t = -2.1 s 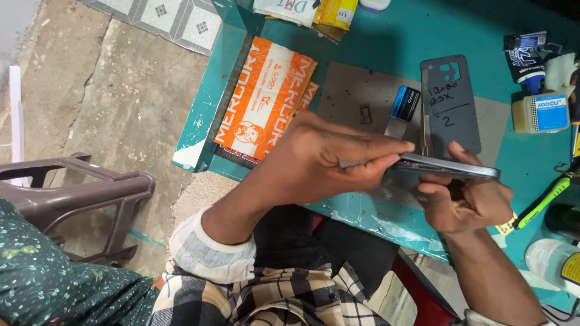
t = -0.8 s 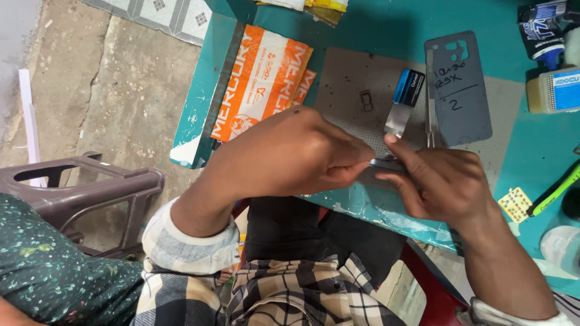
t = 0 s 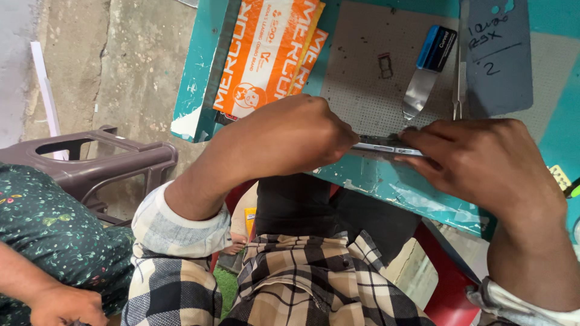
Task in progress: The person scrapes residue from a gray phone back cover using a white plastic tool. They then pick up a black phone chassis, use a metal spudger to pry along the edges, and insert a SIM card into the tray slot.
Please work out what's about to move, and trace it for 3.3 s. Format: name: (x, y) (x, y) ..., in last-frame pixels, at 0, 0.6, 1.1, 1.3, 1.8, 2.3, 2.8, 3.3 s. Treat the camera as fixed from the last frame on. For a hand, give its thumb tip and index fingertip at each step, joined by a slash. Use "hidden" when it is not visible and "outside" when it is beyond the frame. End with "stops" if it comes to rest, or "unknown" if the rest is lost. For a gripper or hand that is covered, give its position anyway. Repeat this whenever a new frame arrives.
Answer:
black phone chassis: (385, 149) (387, 148) (409, 147) (415, 148) (434, 151) (418, 150) (413, 150) (423, 152)
left hand: (337, 150)/(333, 150) (347, 160)/(352, 149) (374, 157)/(380, 144) (382, 160)/(386, 148) (406, 157)/(403, 152) (440, 167)/(432, 168) (464, 168)/(453, 172) (465, 163)/(449, 167)
right hand: (412, 164)/(414, 140) (409, 161)/(418, 147) (410, 155)/(413, 128) (416, 155)/(412, 119) (457, 177)/(454, 146) (464, 169)/(453, 145) (484, 167)/(480, 161) (460, 165)/(470, 145)

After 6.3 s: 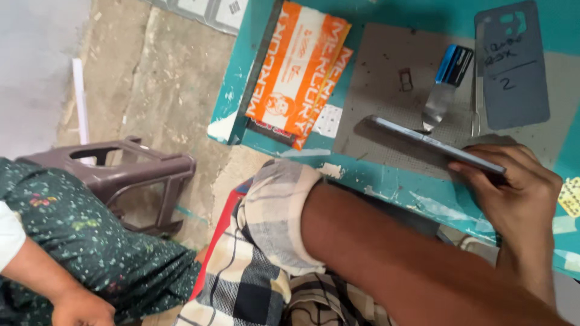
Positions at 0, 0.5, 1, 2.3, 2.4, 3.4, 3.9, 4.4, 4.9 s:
black phone chassis: (437, 145) (435, 144) (433, 149) (465, 111) (469, 112) (488, 134) (487, 137) (491, 141) (479, 140)
right hand: (456, 162)/(465, 156) (455, 164)/(461, 157) (466, 170)/(469, 154) (494, 79)/(492, 71) (494, 89)/(497, 81) (478, 140)/(496, 129) (471, 145)/(494, 131) (468, 150)/(494, 131) (451, 147)/(477, 128)

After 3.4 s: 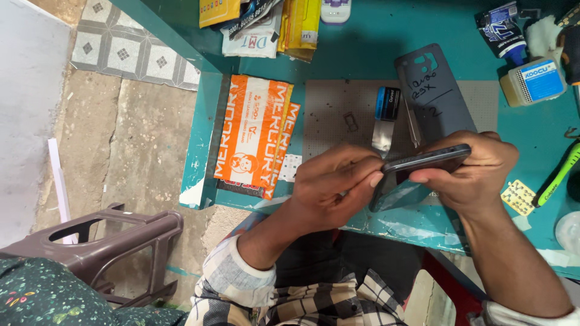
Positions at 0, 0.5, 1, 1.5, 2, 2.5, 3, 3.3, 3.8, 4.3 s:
black phone chassis: (415, 170) (414, 174) (417, 178) (408, 177) (400, 176) (396, 181) (392, 191) (382, 189) (342, 181) (356, 190)
left hand: (376, 175)/(384, 162) (373, 181)/(383, 164) (374, 187)/(389, 168) (361, 188)/(374, 175) (354, 186)/(365, 175) (347, 193)/(355, 183) (346, 199)/(341, 196) (353, 194)/(339, 191) (330, 188)/(333, 175) (321, 191)/(323, 183)
right hand: (412, 173)/(427, 160) (408, 179)/(427, 161) (406, 183)/(425, 162) (393, 182)/(411, 162) (387, 180)/(401, 163) (383, 189)/(398, 167) (372, 200)/(387, 181) (367, 200)/(383, 185) (345, 195)/(367, 187) (360, 204)/(367, 180)

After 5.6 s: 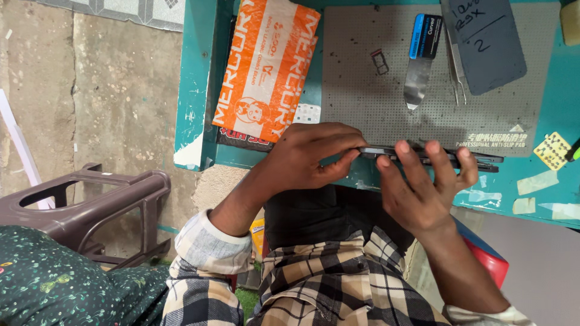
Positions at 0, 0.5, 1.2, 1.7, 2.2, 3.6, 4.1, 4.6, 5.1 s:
black phone chassis: (428, 157) (421, 159) (517, 191) (456, 150) (445, 147) (412, 111) (405, 108) stops
black and orange screwdriver: hidden hidden outside outside hidden hidden hidden outside (558, 135)
left hand: (354, 155)/(361, 143) (358, 152)/(364, 140) (456, 224)/(488, 188) (457, 196)/(495, 182) (459, 203)/(498, 174) (405, 146)/(434, 80) (403, 143)/(427, 78) (403, 142)/(418, 91) (407, 141)/(416, 91)
right hand: (391, 167)/(380, 160) (377, 164)/(386, 167) (515, 151)/(568, 137) (493, 212)/(542, 91) (495, 229)/(517, 97) unknown

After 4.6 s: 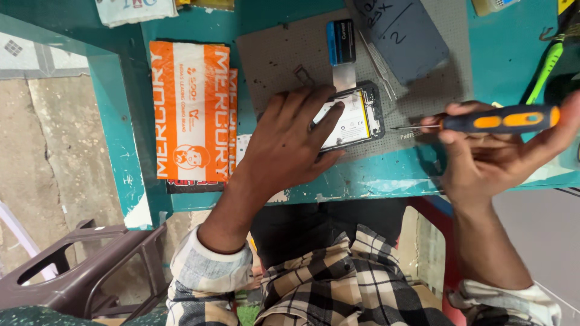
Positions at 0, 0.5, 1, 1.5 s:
black and orange screwdriver: (489, 120) (450, 139) (426, 138) (429, 133)
right hand: (448, 128)/(558, 113) (416, 148)/(507, 149) (400, 149)/(470, 133) (416, 137)/(446, 134)

